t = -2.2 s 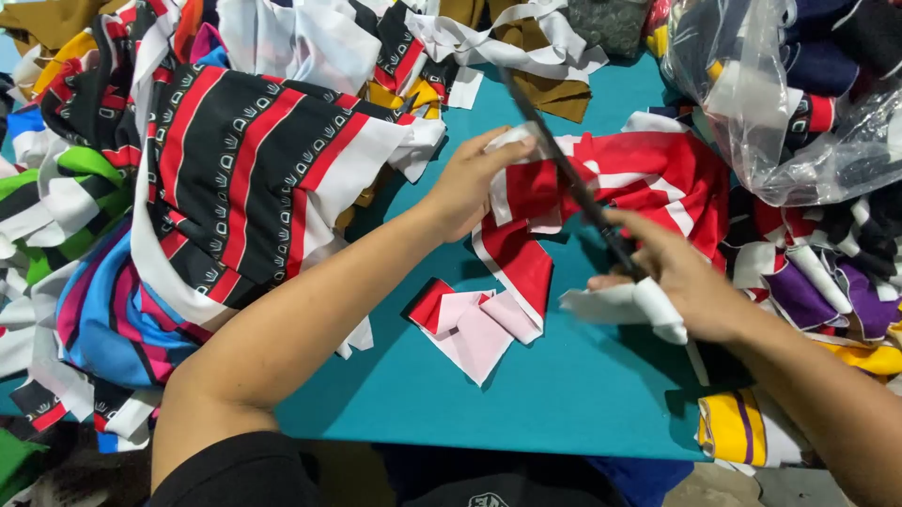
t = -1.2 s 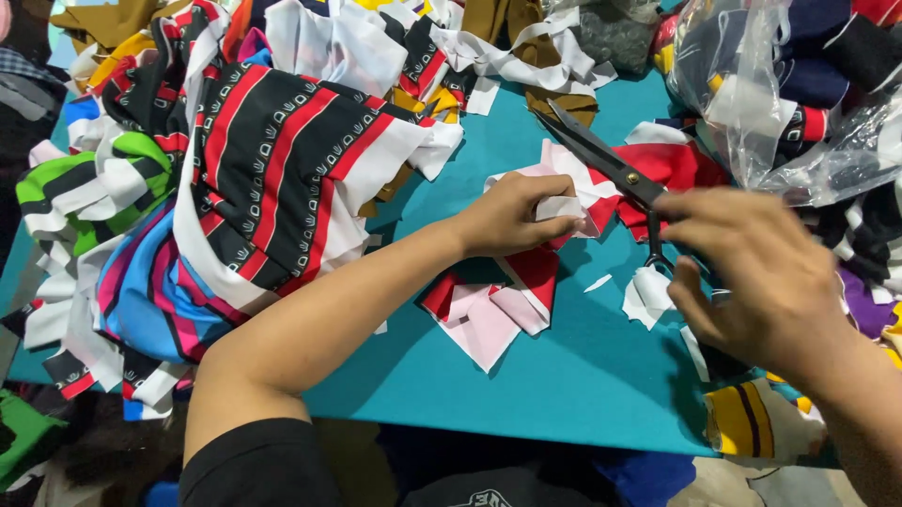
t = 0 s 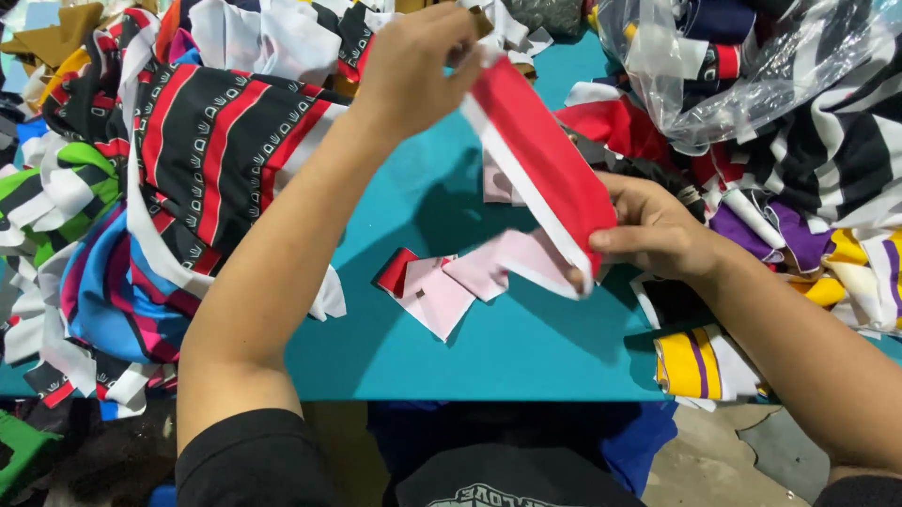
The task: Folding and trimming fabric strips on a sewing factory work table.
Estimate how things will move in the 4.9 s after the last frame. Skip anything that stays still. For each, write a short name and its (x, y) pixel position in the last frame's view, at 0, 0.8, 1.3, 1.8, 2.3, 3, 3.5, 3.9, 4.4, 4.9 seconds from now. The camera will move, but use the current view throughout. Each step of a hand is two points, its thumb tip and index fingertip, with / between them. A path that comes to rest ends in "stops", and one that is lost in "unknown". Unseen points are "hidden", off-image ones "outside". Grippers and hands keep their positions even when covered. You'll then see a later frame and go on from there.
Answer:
red fabric strip with white edges: (550, 190) (585, 204) (602, 208) (612, 172) (532, 136) (533, 229) (448, 240) (485, 249) (492, 234) (507, 214)
left hand: (490, 58)/(468, 54) (570, 138)/(550, 104) (580, 162)/(604, 147) (594, 109)/(633, 97) (394, 18)/outside (481, 231)/(499, 172) (362, 204)/(365, 199) (515, 264)/(538, 206) (492, 214)/(503, 223) (523, 230)/(518, 185)
right hand: (595, 244)/(554, 201) (600, 238)/(558, 209) (610, 225)/(588, 186) (597, 216)/(581, 202) (624, 222)/(606, 193) (561, 237)/(551, 230) (561, 267)/(544, 259) (557, 266)/(544, 252) (552, 246)/(560, 247) (574, 240)/(561, 225)

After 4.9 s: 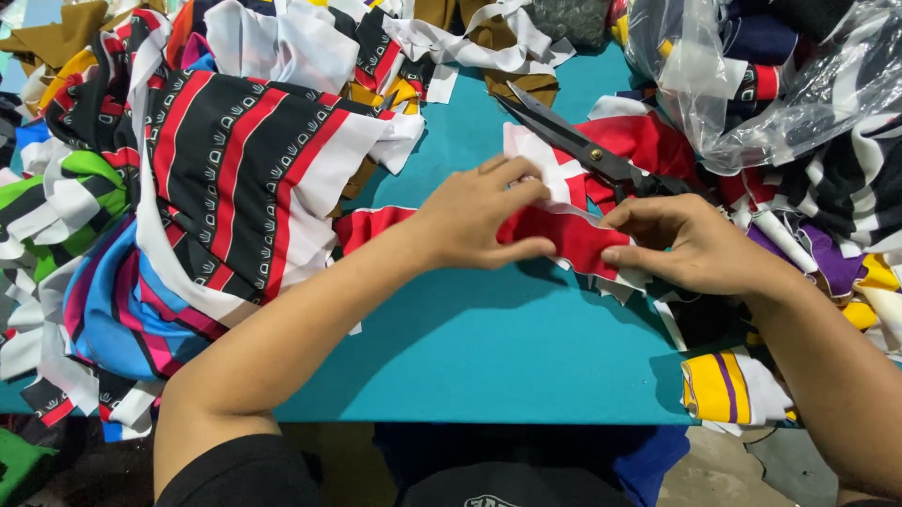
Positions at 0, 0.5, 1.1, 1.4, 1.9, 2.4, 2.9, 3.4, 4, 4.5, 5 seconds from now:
red fabric strip with white edges: (536, 232) (506, 234) (493, 247) (508, 253) (506, 248) (498, 245) (523, 230) (512, 246) (547, 247) (545, 254) (536, 254)
left hand: (554, 250)/(546, 202) (489, 200)/(493, 217) (551, 223)/(553, 214) (555, 215)/(569, 192) (570, 214)/(584, 210) (567, 219)/(588, 223) (506, 219)/(509, 220) (369, 124)/(393, 125) (468, 241)/(465, 211) (466, 250)/(460, 231) (452, 249)/(455, 251)
right hand: (607, 262)/(592, 245) (592, 268)/(578, 263) (588, 258)/(576, 266) (601, 225)/(587, 217) (600, 215)/(588, 208) (587, 237)/(579, 221) (646, 215)/(641, 217) (670, 235)/(661, 236) (704, 234)/(699, 233) (722, 332)/(721, 283) (637, 253)/(646, 202)

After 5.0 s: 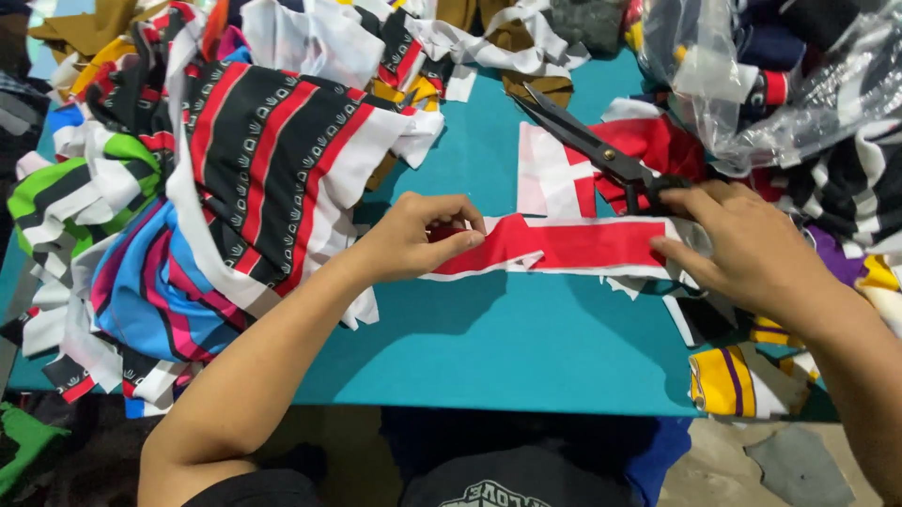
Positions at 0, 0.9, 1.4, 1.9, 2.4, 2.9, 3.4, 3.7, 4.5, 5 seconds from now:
red fabric strip with white edges: (557, 245) (561, 243) (560, 244) (560, 240) (553, 237) (575, 228) (578, 228) (581, 228) (616, 231) (613, 237)
left hand: (478, 236)/(480, 239) (460, 219)/(462, 209) (461, 215)/(468, 209) (464, 215)/(468, 209) (460, 207)/(460, 198) (448, 189)/(450, 184) (435, 205)/(434, 197) (426, 226)/(438, 192) (468, 257)/(470, 240) (461, 210)/(463, 204)
right hand: (653, 247)/(662, 199) (727, 293)/(731, 257) unknown

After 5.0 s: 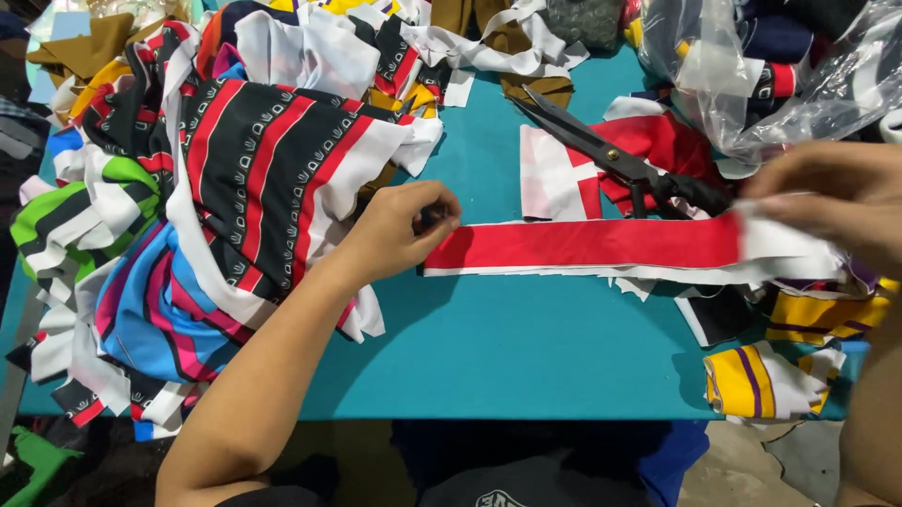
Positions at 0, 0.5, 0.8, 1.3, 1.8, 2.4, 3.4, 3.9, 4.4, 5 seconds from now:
red fabric strip with white edges: (613, 246) (504, 256) (508, 246) (519, 245) (531, 251) (567, 237) (534, 262) (537, 263) (534, 273) (554, 265)
yellow fabric strip with purple stripe and white edges: (764, 382) (764, 382) (764, 382) (764, 382) (764, 382) (764, 382) (696, 394) (642, 172) stops
left hand: (457, 224)/(459, 218) (433, 184)/(435, 192) (452, 217)/(451, 199) (456, 233)/(460, 218) (468, 253)/(466, 238) (496, 292)/(506, 279) (492, 286)/(505, 275) (491, 288)/(502, 277) (506, 295)/(499, 292) (520, 309)/(513, 303)
right hand: (762, 204)/(747, 196) (446, 214)/(433, 201) (518, 216)/(514, 203) (592, 238)/(602, 224) (610, 236)/(609, 204) (616, 202)/(618, 164) (725, 393)/(713, 377) (650, 254)/(685, 198) (557, 249)/(571, 241) (576, 253)/(574, 249)

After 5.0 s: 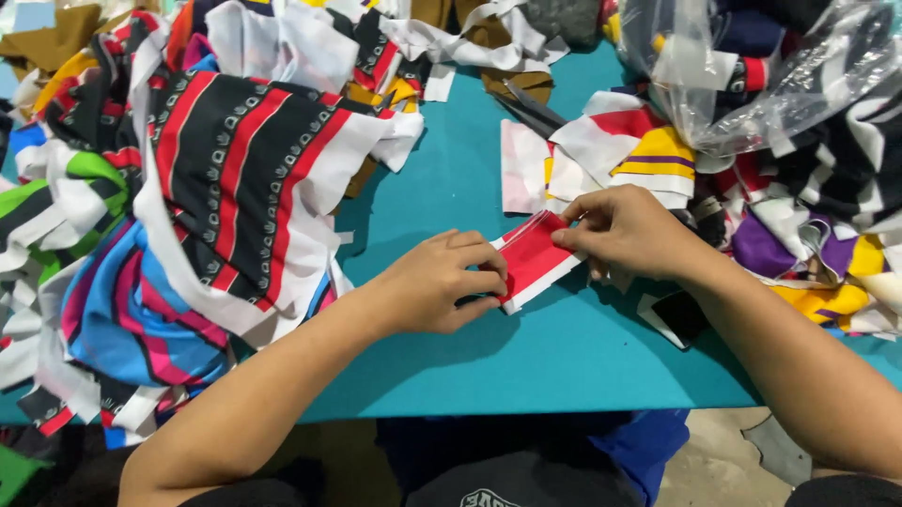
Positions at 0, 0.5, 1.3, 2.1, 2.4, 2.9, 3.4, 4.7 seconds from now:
red fabric strip with white edges: (536, 258) (525, 257) (504, 276) (549, 250) (521, 258) (507, 257) (505, 255) hidden
left hand: (502, 302)/(495, 296) (500, 289)/(496, 292) (492, 280)/(503, 242) (496, 261)/(501, 231) (503, 272)/(508, 231) (497, 266)/(485, 271) (497, 256)/(496, 249) (491, 263)/(491, 260)
right hand: (557, 245)/(556, 241) (545, 226)/(548, 215) (512, 284)/(525, 258) (551, 247)/(549, 244) (536, 272)/(524, 253) (522, 272)/(509, 248) (514, 271)/(505, 247) unknown

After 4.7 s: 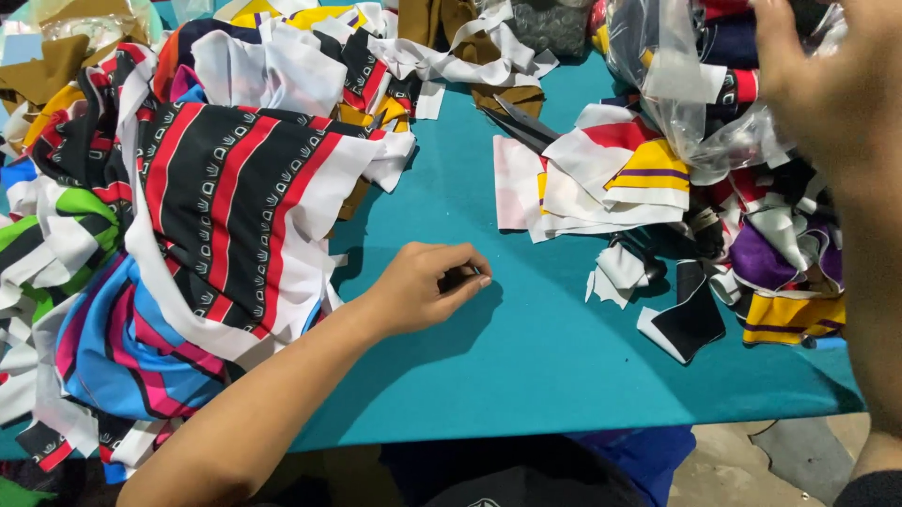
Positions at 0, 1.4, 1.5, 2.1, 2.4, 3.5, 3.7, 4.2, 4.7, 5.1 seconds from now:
yellow fabric strip with purple stripe and white edges: (617, 177) (505, 266) (512, 254) (474, 220) (492, 219) (491, 281) (492, 282) (469, 291) (469, 289) (483, 277)
left hand: (487, 282)/(487, 279) (491, 289)/(489, 297) (479, 271)/(478, 272) (418, 210)/(413, 262) (458, 254)/(458, 244) (476, 268)/(483, 255) (495, 287)/(497, 266) (465, 252)/(469, 249) (430, 238)/(447, 237) (381, 218)/(395, 216)

